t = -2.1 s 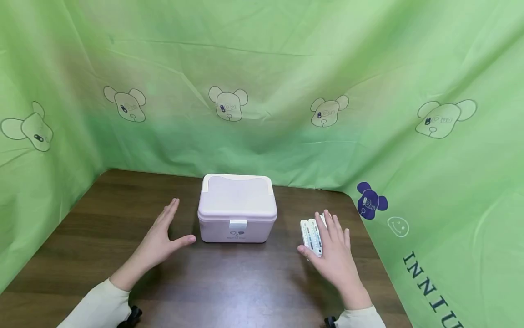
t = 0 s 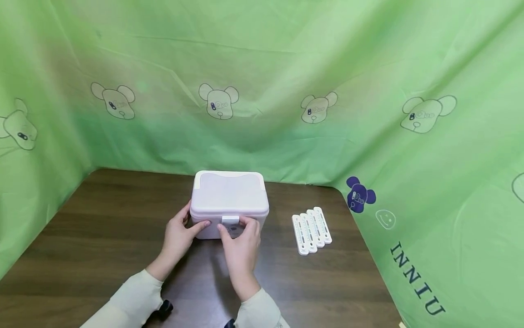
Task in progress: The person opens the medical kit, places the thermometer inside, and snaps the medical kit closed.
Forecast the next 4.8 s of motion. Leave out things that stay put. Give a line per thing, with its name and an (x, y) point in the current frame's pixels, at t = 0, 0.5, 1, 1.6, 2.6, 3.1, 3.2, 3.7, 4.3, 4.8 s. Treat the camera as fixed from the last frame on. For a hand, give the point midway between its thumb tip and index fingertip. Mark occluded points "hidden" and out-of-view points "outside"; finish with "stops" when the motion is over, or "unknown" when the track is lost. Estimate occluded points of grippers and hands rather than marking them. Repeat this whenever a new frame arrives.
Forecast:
left hand: (215, 210) (215, 210) (215, 211) (214, 212) (212, 205) (215, 208) (215, 208) (216, 176) (219, 146) (218, 161)
right hand: (243, 222) (242, 219) (242, 220) (241, 226) (280, 221) (281, 216) (282, 216) (289, 185) (289, 150) (282, 163)

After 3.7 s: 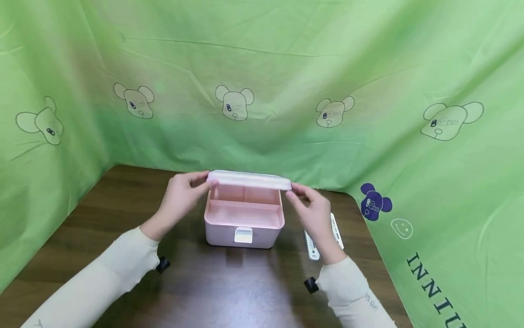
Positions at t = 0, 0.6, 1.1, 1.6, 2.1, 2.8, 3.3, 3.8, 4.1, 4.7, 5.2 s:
left hand: (228, 177) (232, 147) (231, 162) (230, 171) (231, 175) (230, 177) (229, 180) (218, 191) (222, 206) (232, 217) (231, 216)
right hand: (302, 189) (302, 154) (294, 166) (292, 176) (291, 182) (290, 183) (297, 193) (310, 211) (321, 220) (353, 241) (353, 246)

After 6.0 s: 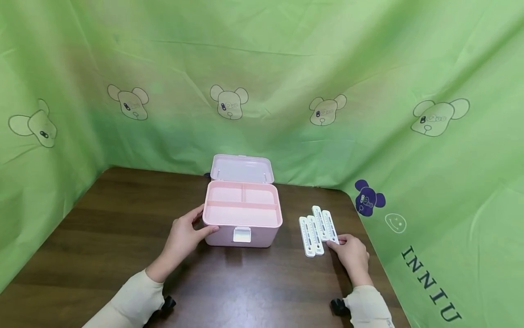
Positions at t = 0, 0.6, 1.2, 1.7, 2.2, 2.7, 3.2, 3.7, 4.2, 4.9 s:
thermometer in white case: (330, 227) (338, 205) (296, 180) (261, 185) (241, 199) (230, 208) stops
right hand: (347, 242) (357, 221) (326, 190) (293, 187) (272, 198) (261, 206) (261, 209) (262, 212) (263, 214) (268, 209)

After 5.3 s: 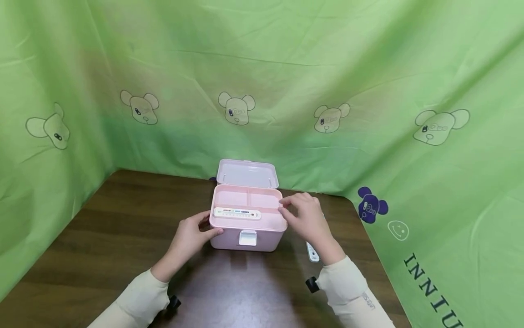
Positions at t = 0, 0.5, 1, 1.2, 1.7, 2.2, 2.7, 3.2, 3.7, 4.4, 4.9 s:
thermometer in white case: (322, 225) (322, 225) (322, 225) (322, 225) (322, 225) (325, 228) (325, 227) (326, 225) (332, 218) (318, 210) (302, 213)
right hand: (294, 207) (316, 218) (336, 230) (342, 235) (348, 243) (344, 243) (343, 242) (344, 242) (351, 233) (346, 222) (332, 218)

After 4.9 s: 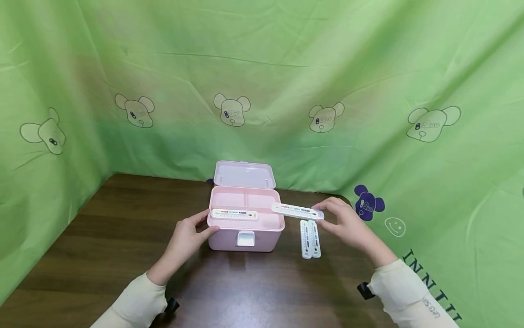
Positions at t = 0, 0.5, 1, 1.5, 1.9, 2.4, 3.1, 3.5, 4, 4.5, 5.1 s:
thermometer in white case: (297, 211) (276, 218) (264, 221) (258, 222) (252, 222) (244, 223) (236, 225) stops
right hand: (328, 216) (306, 216) (295, 220) (288, 222) (282, 222) (275, 223) (269, 224) (269, 224) (279, 212) (302, 210) (324, 227)

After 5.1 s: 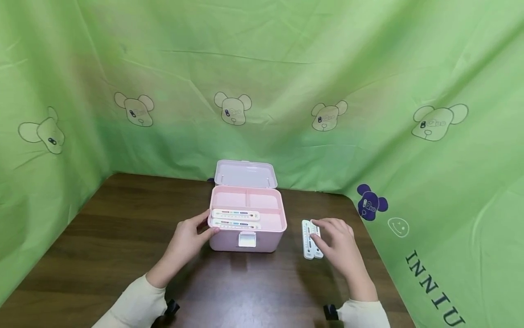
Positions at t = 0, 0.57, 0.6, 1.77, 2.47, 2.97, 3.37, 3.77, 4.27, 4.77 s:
thermometer in white case: (317, 241) (317, 241) (317, 241) (317, 238) (324, 235) (327, 222) (324, 211) (305, 208) (283, 212) (273, 211)
right hand: (326, 228) (335, 241) (335, 241) (330, 248) (342, 248) (351, 233) (351, 218) (332, 210) (312, 211) (300, 207)

